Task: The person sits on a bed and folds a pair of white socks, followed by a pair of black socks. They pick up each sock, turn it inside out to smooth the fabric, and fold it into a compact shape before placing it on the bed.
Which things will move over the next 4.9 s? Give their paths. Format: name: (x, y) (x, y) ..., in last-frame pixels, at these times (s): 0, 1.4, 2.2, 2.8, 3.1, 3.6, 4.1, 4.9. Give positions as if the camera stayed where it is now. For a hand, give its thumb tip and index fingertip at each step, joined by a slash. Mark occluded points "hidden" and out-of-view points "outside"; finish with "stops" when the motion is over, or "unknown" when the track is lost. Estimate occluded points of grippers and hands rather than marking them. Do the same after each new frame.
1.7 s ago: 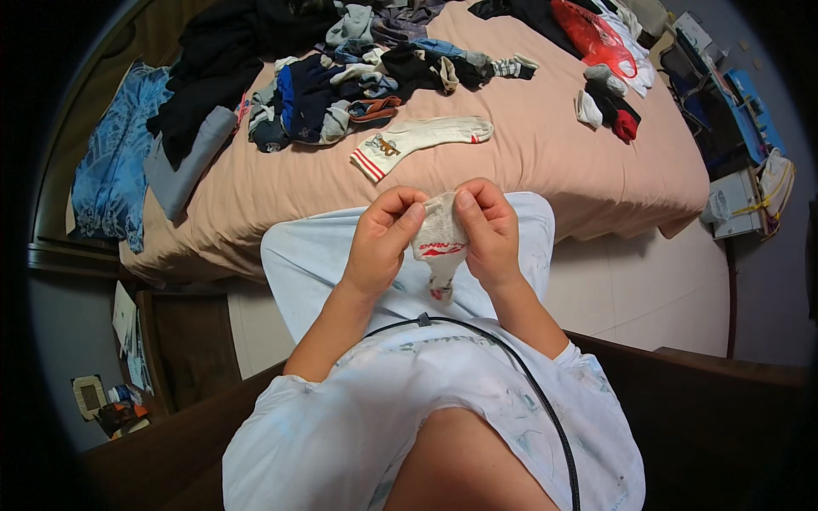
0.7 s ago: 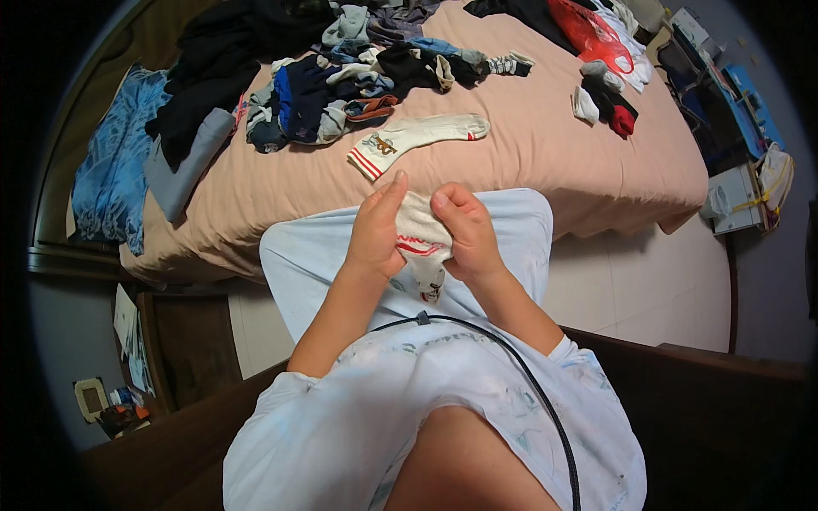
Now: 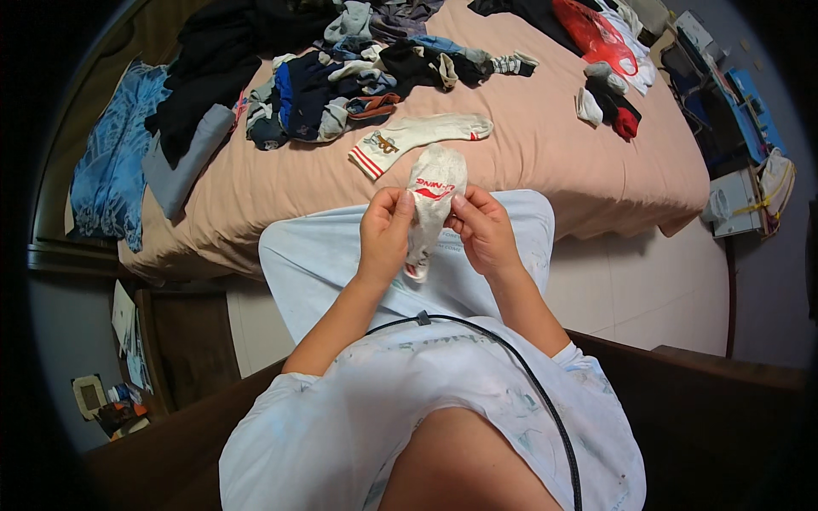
white sock with red stripes and cartoon print: (432, 207) (433, 215) (418, 229) (438, 226) (435, 222) (424, 209) (418, 234) (416, 202)
left hand: (406, 193)/(415, 198) (392, 173)/(409, 173) (393, 187)/(426, 184) (397, 187)/(414, 194) (416, 203)/(434, 203) (400, 212)/(417, 206) (416, 214)/(436, 219) (402, 207)/(423, 205)
right hand: (462, 189)/(449, 191) (466, 176)/(455, 182) (444, 200)/(432, 204) (454, 182)/(444, 186) (456, 180)/(449, 180) (460, 216)/(463, 191) (430, 233)/(425, 224) (427, 234)/(430, 222)

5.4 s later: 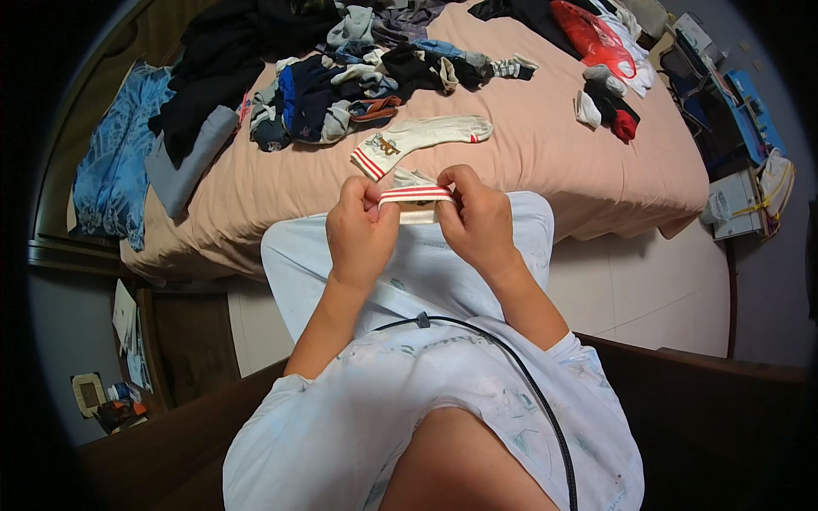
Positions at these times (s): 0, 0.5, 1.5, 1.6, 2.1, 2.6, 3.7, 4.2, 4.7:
white sock with red stripes and cartoon print: (415, 195) (406, 200) (420, 201) (417, 211) (432, 217) (414, 235) (420, 223) stops
left hand: (383, 202)/(376, 199) (378, 176)/(397, 171) (403, 205)/(410, 203) (395, 198)/(410, 201) (419, 218)/(414, 200) (400, 207)/(400, 201) (372, 178)/(382, 180) (383, 185)/(396, 185) (383, 178)/(400, 178)
right hand: (447, 197)/(446, 186) (456, 158)/(435, 160) (426, 190)/(419, 191) (432, 186)/(420, 194) (442, 187)/(427, 200) (414, 213)/(417, 212) (439, 193)/(426, 198) (437, 184)/(410, 181) (429, 203)/(422, 208)

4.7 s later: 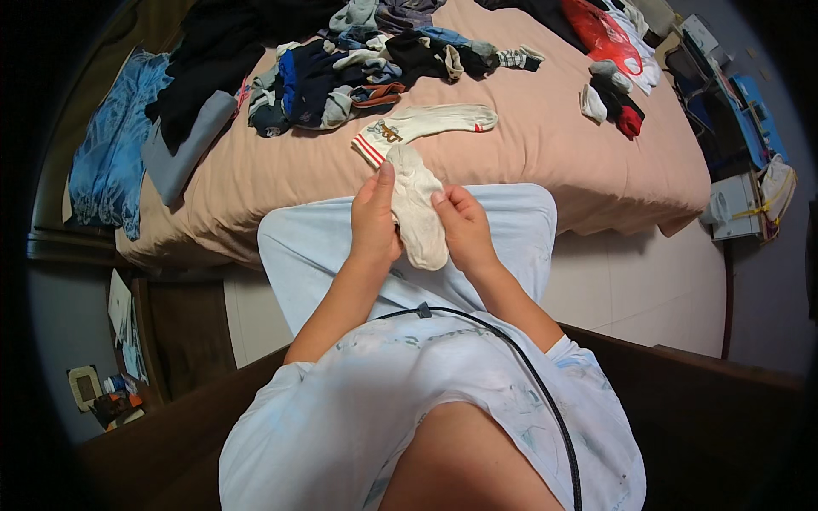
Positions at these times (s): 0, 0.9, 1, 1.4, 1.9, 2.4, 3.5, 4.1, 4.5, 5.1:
white sock with red stripes and cartoon print: (418, 208) (423, 200) (423, 200) (434, 239) (422, 167) (436, 176) (390, 229) (405, 230) (416, 216) (426, 209)
left hand: (386, 165)/(403, 165) (399, 194)/(409, 196) (395, 193)/(407, 195) (407, 210)/(429, 201) (366, 145)/(359, 146) (419, 168)/(411, 155) (437, 215)/(443, 210) (424, 268)/(428, 259) (412, 214)/(422, 202) (407, 211)/(402, 190)
right hand: (433, 191)/(425, 196) (437, 203)/(423, 205) (444, 200)/(428, 200) (448, 271)/(431, 258) (490, 162)/(483, 161) (488, 173)/(486, 161) (460, 190)/(458, 186) (449, 272)/(442, 264) (427, 214)/(428, 200) (460, 198)/(454, 190)

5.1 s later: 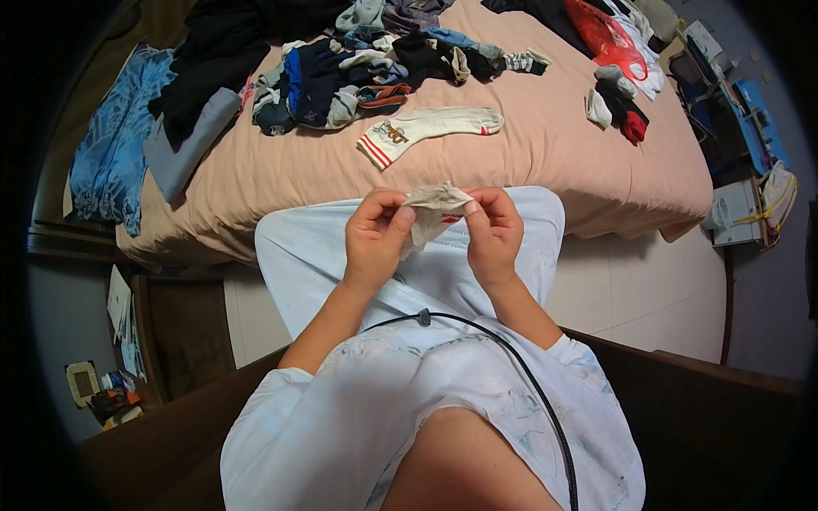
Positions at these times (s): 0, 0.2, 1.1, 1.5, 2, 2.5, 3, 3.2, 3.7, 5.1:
white sock with red stripes and cartoon print: (432, 212) (431, 216) (438, 255) (433, 255) (459, 226) (467, 215) (496, 194) (476, 206) (444, 204) (464, 201)
left hand: (413, 214)/(409, 193) (424, 219)/(418, 189) (423, 205)/(435, 207) (437, 204)/(447, 217) (451, 242)/(455, 234) (429, 215)/(446, 210) (440, 204)/(441, 198) (445, 195)/(455, 187) (429, 192)/(433, 169) (410, 230)/(413, 223)
right hand: (467, 202)/(461, 193) (451, 215)/(449, 205) (449, 205)/(443, 216) (450, 213)/(451, 225) (497, 160)/(484, 161) (533, 151)/(526, 151) (576, 156)/(562, 156) (489, 188)/(492, 188) (454, 223)/(453, 185) (548, 146)/(529, 144)

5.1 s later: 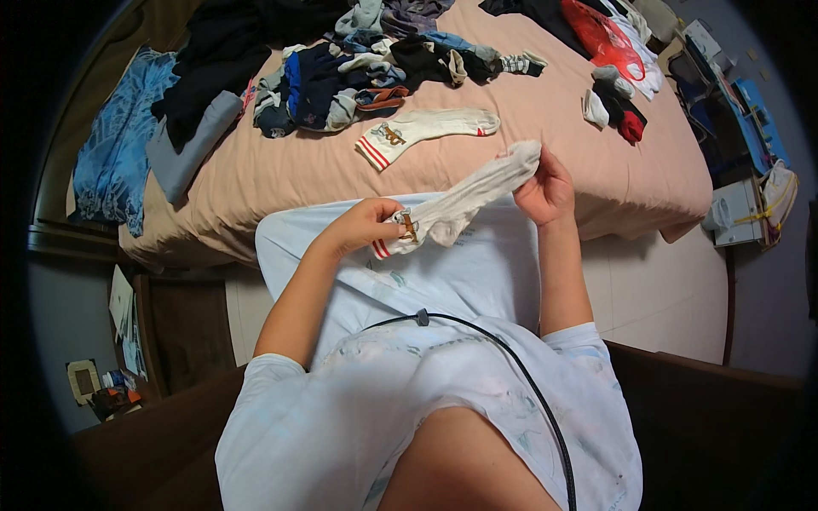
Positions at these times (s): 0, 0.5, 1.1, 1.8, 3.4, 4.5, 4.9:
white sock with red stripes and cartoon print: (460, 201) (434, 86) (430, 126) (421, 126) (432, 124) (434, 130) (425, 130)
left hand: (407, 230)/(410, 223) (357, 107)/(366, 93) (384, 164)/(386, 145) (363, 128)/(362, 121) (418, 141)/(416, 128) (418, 121)/(415, 114) (412, 118)/(410, 118)
right hand: (543, 146)/(524, 144) (520, 107)/(518, 100) (502, 126)/(500, 126) (485, 143)/(489, 140) (454, 145)/(457, 141) (448, 127)/(455, 128) (450, 124)/(457, 128)

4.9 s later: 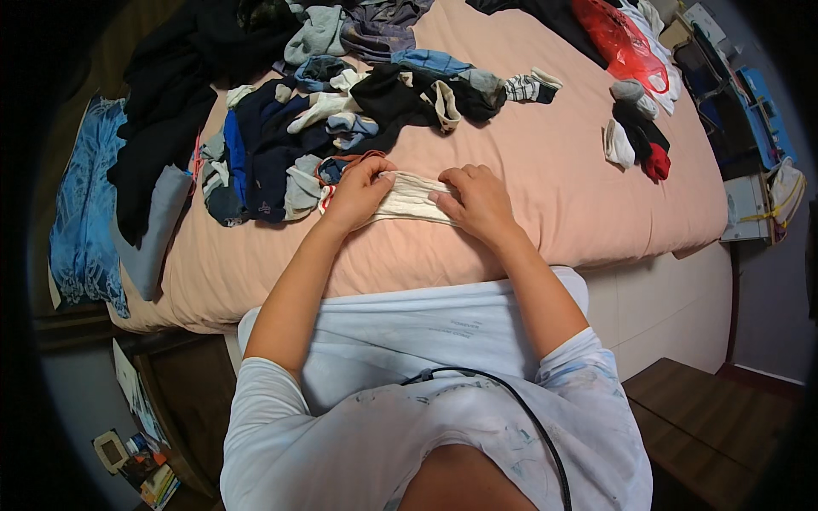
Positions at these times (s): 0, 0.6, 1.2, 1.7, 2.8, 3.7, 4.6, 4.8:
white sock with red stripes and cartoon print: (412, 193) (439, 186) (432, 164) (404, 157) (406, 157) (429, 174) (449, 190) (448, 185)
white sock with red stripes and cartoon print: (412, 212) (441, 196) hidden hidden hidden hidden hidden hidden
left hand: (393, 176)/(391, 172) (420, 149)/(414, 147) (450, 194)/(442, 180) (439, 200)/(426, 165) (454, 218)/(435, 170) (454, 221)/(446, 181) (467, 230)/(427, 163) (459, 201)/(424, 161)
right hand: (443, 187)/(452, 188) (466, 200)/(475, 196) (468, 209)/(466, 197) (443, 205)/(431, 180) (448, 176)/(440, 159) (440, 147)/(443, 144) (490, 215)/(499, 218) (487, 214)/(492, 221)

